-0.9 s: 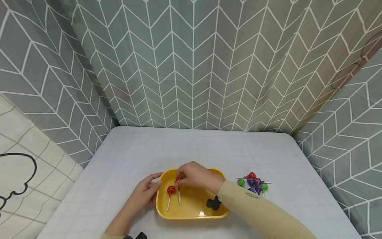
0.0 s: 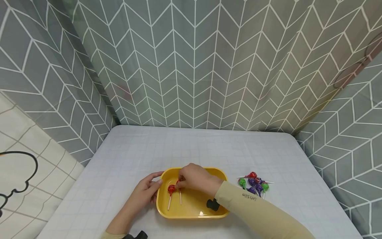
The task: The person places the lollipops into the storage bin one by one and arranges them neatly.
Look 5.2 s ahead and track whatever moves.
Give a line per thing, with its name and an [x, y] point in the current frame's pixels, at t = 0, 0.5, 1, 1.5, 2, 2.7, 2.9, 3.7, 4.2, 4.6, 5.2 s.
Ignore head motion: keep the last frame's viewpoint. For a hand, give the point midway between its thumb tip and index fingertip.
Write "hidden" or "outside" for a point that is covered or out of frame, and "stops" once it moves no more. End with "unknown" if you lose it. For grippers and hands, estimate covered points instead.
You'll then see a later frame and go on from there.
right hand: [176, 188] [176, 190] [177, 188] [176, 187] [176, 186] [179, 177] [180, 174] [192, 162] [202, 158] [213, 157] [233, 154]

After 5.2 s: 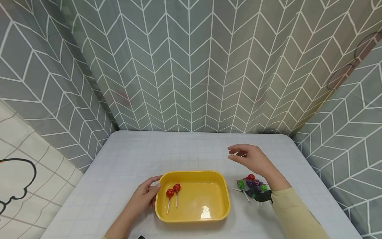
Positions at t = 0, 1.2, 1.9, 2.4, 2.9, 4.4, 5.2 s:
red lollipop with white stick: [250, 177] [250, 177] [250, 177] [250, 178] [249, 177] [246, 172] [246, 170]
right hand: [229, 155] [250, 171] [252, 174] [252, 175] [250, 176] [248, 170] [246, 172]

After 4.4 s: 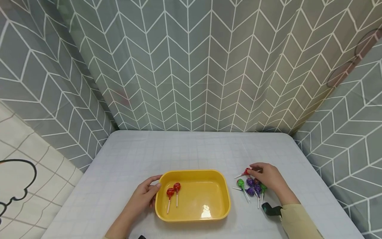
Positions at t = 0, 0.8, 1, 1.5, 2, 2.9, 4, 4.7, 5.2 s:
red lollipop with white stick: [247, 173] [246, 171] [246, 170] [248, 166] [247, 163] [241, 162] [231, 163] [223, 164] [216, 164]
right hand: [249, 171] [246, 172] [246, 171] [249, 165] [247, 162] [241, 161] [231, 163] [223, 164] [215, 164]

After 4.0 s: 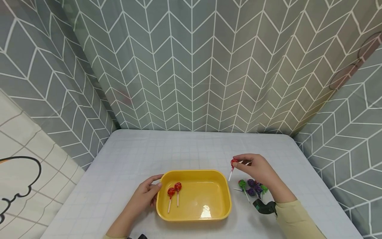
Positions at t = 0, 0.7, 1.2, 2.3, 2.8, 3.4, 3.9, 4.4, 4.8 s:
red lollipop with white stick: [233, 164] [225, 165] [218, 165] [200, 168] [193, 174] [187, 179] [183, 183] [183, 186] [183, 188]
right hand: [233, 164] [225, 165] [217, 165] [199, 169] [191, 175] [183, 180] [180, 184] [180, 188] [180, 190]

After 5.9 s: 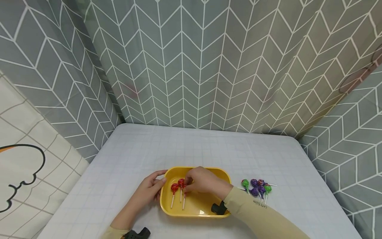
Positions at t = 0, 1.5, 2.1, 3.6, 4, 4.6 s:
right hand: [183, 192] [183, 190] [185, 189] [192, 175] [196, 173] [204, 171]

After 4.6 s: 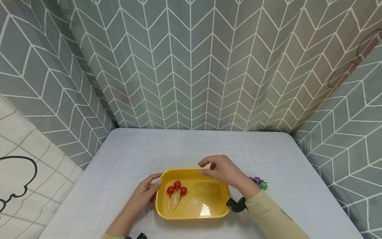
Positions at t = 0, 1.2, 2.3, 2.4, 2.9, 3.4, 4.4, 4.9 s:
right hand: [198, 172] [221, 168] [234, 172] [236, 172] [241, 175] [242, 178] [240, 182] [239, 184]

